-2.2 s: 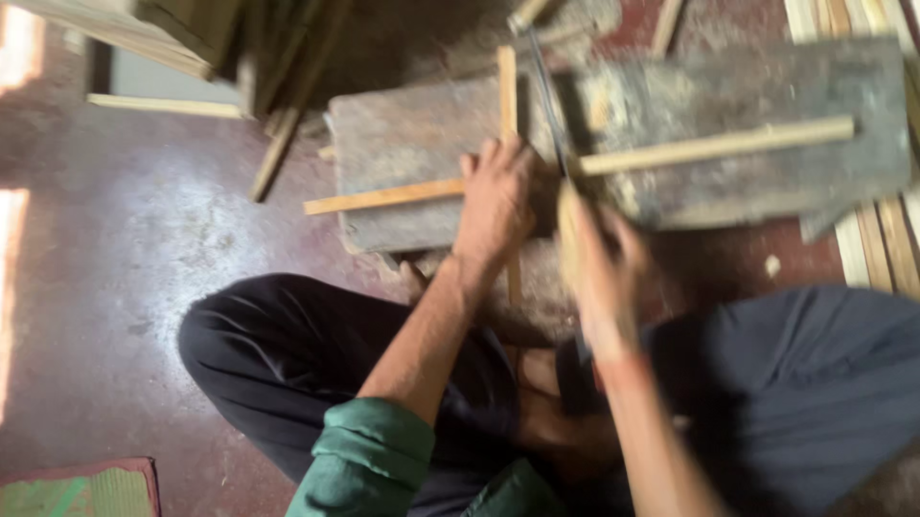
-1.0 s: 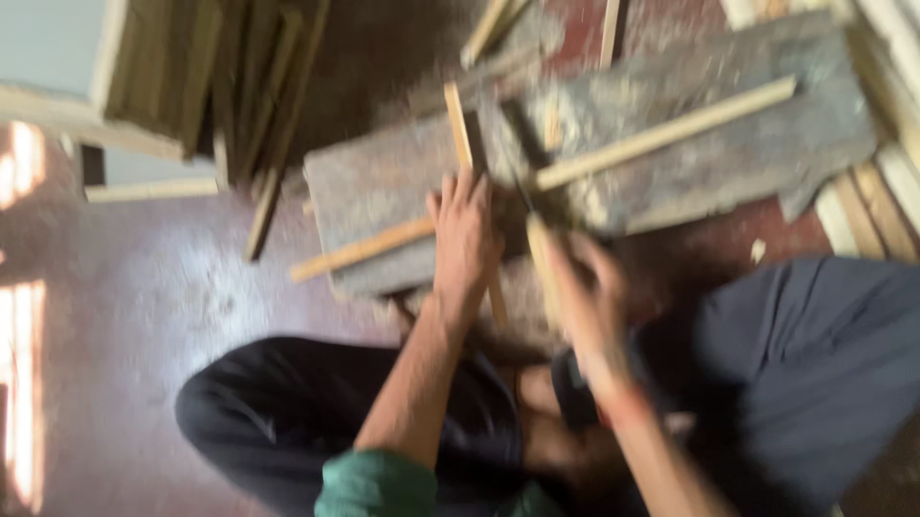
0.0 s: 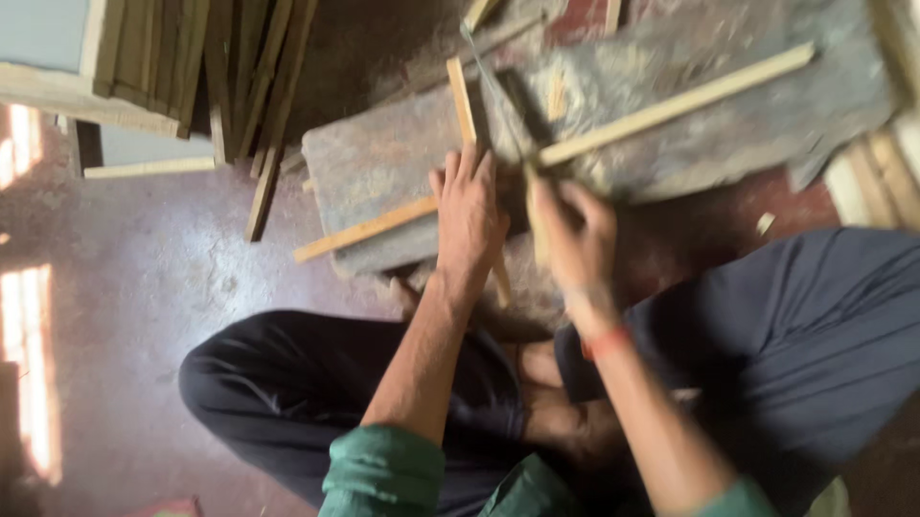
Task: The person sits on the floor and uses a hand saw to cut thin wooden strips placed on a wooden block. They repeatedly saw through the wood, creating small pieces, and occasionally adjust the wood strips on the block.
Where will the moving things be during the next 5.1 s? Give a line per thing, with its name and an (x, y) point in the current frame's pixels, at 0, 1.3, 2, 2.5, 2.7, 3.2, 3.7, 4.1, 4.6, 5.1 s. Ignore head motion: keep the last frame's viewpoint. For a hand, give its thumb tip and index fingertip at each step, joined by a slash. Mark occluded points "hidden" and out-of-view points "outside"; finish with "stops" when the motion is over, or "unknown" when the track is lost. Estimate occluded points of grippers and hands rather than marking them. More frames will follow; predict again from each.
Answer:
hand saw with wooden handle: (523, 151) (525, 173) (527, 184) (516, 167) (526, 168) (519, 163) (522, 212) (538, 232) (526, 175) (523, 174)
long pale wooden strip: (558, 152) (554, 164) (554, 176) (547, 157) (555, 158) (540, 141) (540, 174) (548, 185) (559, 169) (553, 170)
left hand: (484, 210)/(494, 171) (491, 219)/(505, 186) (483, 217)/(499, 179) (484, 203)/(495, 172) (477, 203)/(493, 163) (480, 192)/(495, 166) (474, 205)/(491, 173) (487, 192)/(498, 169) (483, 225)/(502, 184) (484, 219)/(502, 190)
right hand: (546, 207)/(543, 206) (546, 209)/(545, 210) (549, 232)/(551, 225) (541, 211)/(542, 208) (546, 211)/(541, 209) (550, 225)/(545, 225) (540, 222)/(539, 217) (554, 246)/(551, 241) (541, 212)/(535, 216) (547, 213)/(551, 214)

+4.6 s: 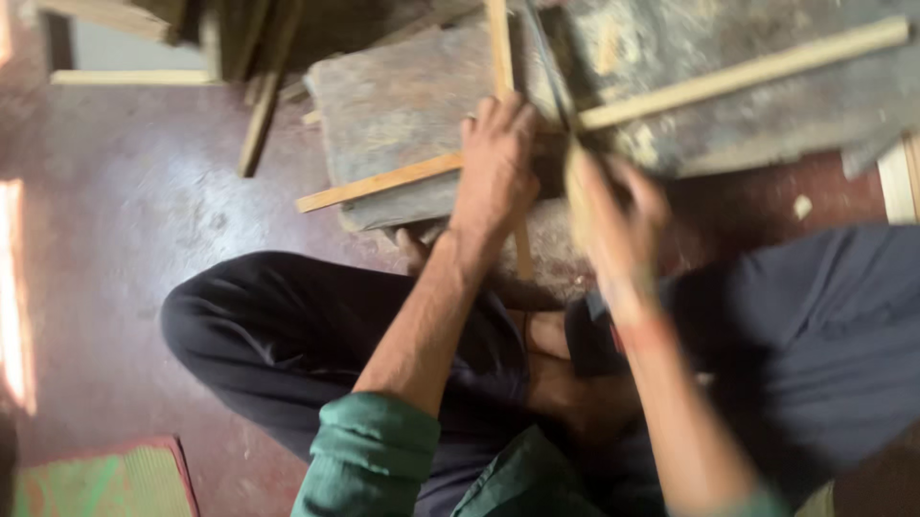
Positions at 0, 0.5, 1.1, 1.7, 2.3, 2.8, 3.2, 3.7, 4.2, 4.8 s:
hand saw with wooden handle: (568, 122) (562, 121) (565, 124) (571, 161) (569, 110) (576, 153) (573, 177) (562, 96) (574, 183) (570, 135)
long pale wooden strip: (601, 116) (594, 118) (602, 122) (592, 117) (605, 101) (601, 114) (586, 124) (590, 81) (598, 131) (623, 121)
left hand: (506, 177)/(533, 130) (508, 170)/(532, 137) (522, 160)/(542, 140) (509, 159)/(529, 131) (523, 147)/(542, 129) (516, 154)/(534, 110) (503, 135)/(541, 97) (505, 135)/(527, 106) (512, 167)/(534, 133) (524, 155)/(541, 137)
right hand: (582, 168)/(571, 171) (587, 169)/(588, 170) (590, 170)/(592, 174) (599, 206)/(602, 211) (591, 168)/(590, 170) (598, 190)/(597, 178) (596, 180)/(597, 189) (580, 136)/(574, 138) (597, 227)/(597, 239) (588, 194)/(577, 191)

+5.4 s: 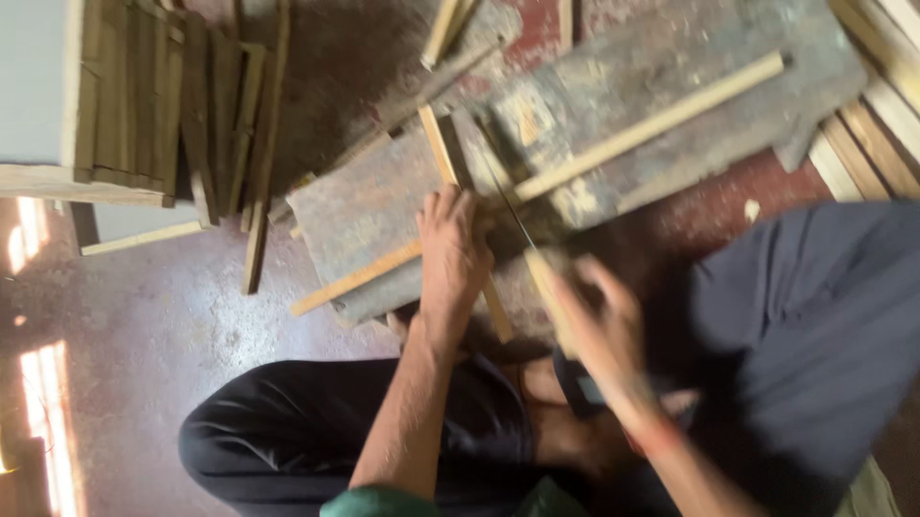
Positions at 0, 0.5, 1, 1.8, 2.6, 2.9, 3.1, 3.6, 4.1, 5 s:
hand saw with wooden handle: (523, 234) (538, 243) (514, 191) (519, 186) (510, 190) (533, 251) (492, 165) (507, 214) (536, 251) (509, 185)
long pale wooden strip: (542, 184) (554, 171) (554, 160) (552, 150) (540, 151) (542, 178) (531, 144) (530, 168) (547, 169) (544, 155)
right hand: (545, 259)/(537, 247) (556, 276)/(554, 277) (536, 239)/(535, 238) (541, 235)/(539, 234) (529, 231)/(529, 234) (543, 268)/(542, 269) (514, 203)/(521, 209) (542, 258)/(536, 246) (546, 278)/(547, 275) (526, 218)/(527, 223)

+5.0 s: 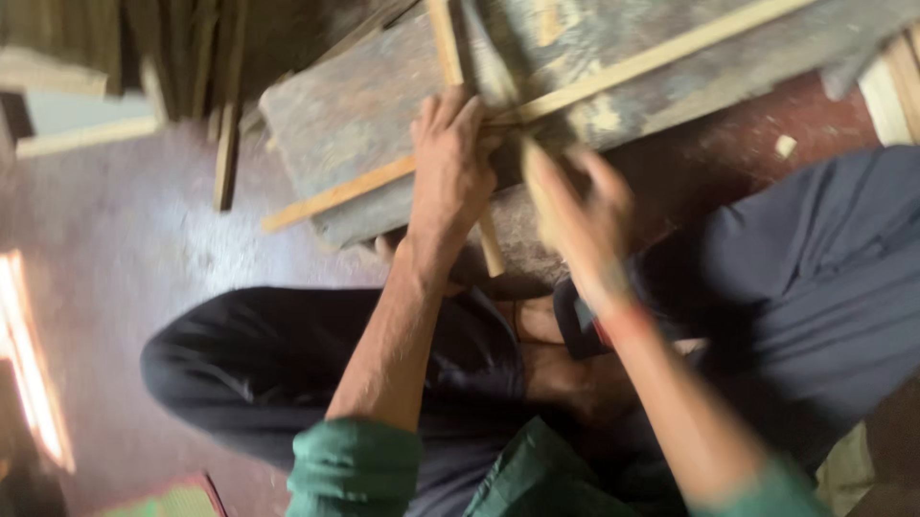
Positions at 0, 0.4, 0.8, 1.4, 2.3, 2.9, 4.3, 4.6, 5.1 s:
hand saw with wooden handle: (520, 132) (523, 138) (524, 141) (528, 164) (549, 198) (519, 134) (610, 192) (629, 178) (631, 181)
long pale wooden strip: (561, 99) (553, 92) (568, 101) (566, 109) (576, 124) (568, 111) (730, 44) stops
short orange-sided wooden strip: hidden hidden hidden hidden hidden hidden (390, 189) (447, 172) (479, 147)
left hand: (484, 144)/(492, 127) (474, 142)/(491, 125) (480, 138)/(494, 131) (471, 155)/(491, 124) (481, 166)/(494, 125) (486, 157)/(499, 136) (364, 38)/(346, 32) (435, 142)/(416, 135) (483, 185)/(469, 158)
right hand: (538, 169)/(537, 176) (538, 180)/(539, 190) (544, 190)/(544, 187) (551, 213)/(549, 202) (560, 226)/(556, 219) (547, 181)/(557, 175) (614, 258)/(617, 246) (627, 257)/(626, 244) (632, 252)/(629, 234)

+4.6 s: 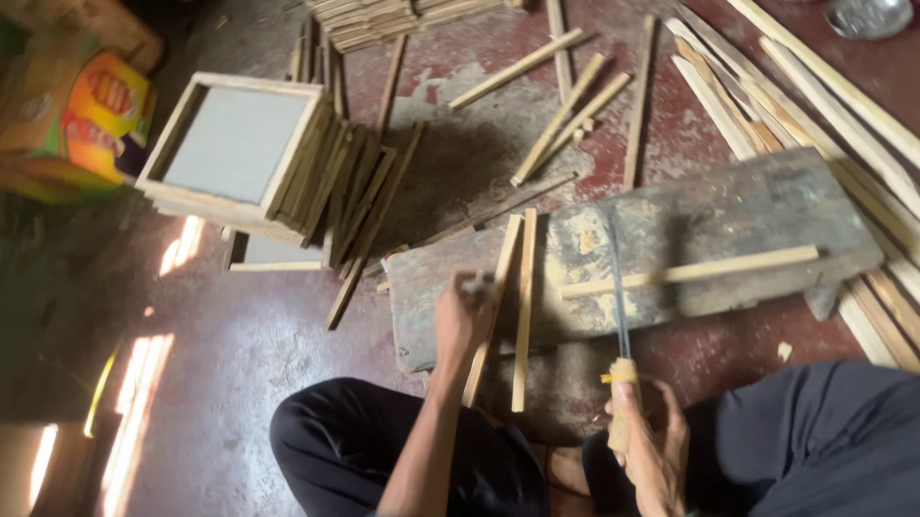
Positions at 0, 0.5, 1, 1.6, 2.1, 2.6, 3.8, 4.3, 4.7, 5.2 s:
hand saw with wooden handle: (622, 330) (640, 332) (633, 329) (547, 350) (488, 364) (521, 370) (370, 349) stops
short wooden strip: (525, 309) (525, 309) (516, 281) (463, 288) (459, 286) (477, 283) (499, 277) (500, 276) (503, 276) (493, 280)
short orange-sided wooden strip: (493, 309) (521, 292) (508, 278) (453, 280) (442, 282) (457, 281) (473, 276) (475, 275) (478, 277) (466, 281)
left hand: (490, 286)/(476, 281) (520, 318)/(513, 299) (496, 325)/(497, 305) (435, 313)/(438, 282) (430, 303)/(443, 271) (451, 302)/(455, 268) (470, 306)/(464, 265) (471, 307)/(468, 265) (477, 304)/(471, 268) (480, 293)/(471, 268)
right hand: (621, 389)/(622, 384) (623, 382)/(624, 374) (619, 378)/(616, 369) (581, 390)/(589, 370) (587, 397)/(601, 370) (637, 408)/(645, 374) (560, 264)/(568, 239) (564, 263)/(570, 239) (565, 265)/(570, 241) (574, 265)/(573, 235)

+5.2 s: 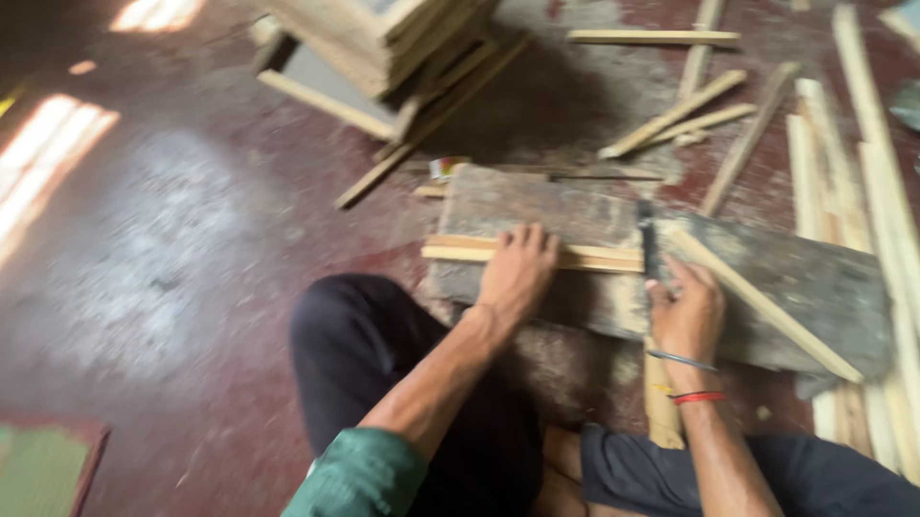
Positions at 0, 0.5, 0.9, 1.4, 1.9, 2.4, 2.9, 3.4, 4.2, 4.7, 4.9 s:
short wooden strip: (533, 256) (533, 256) (534, 256) (547, 256) (682, 275) (638, 289) (610, 328) (607, 338) (558, 272) (543, 274) (525, 283)
short orange-sided wooden strip: (533, 248) (534, 246) (534, 246) (548, 245) (672, 279) (643, 293) (628, 324) (621, 335) (562, 263) (546, 265) (528, 274)
left hand: (540, 267)/(548, 238) (528, 275)/(546, 236) (530, 275)/(548, 235) (552, 277)/(572, 233) (570, 187)/(552, 129) (611, 231)/(602, 198) (590, 220)/(589, 206) (584, 230)/(582, 217) (490, 203)/(460, 198) (559, 294)/(578, 270) (555, 294)/(566, 271)
right hand: (652, 287)/(669, 258) (641, 309)/(657, 275) (640, 309)/(658, 275) (626, 278)/(635, 242) (715, 358)/(740, 328) (675, 390)/(665, 370) (668, 425)/(620, 422) (647, 429)/(600, 432) (623, 336)/(645, 308) (614, 335)/(630, 301) (699, 325)/(713, 295)

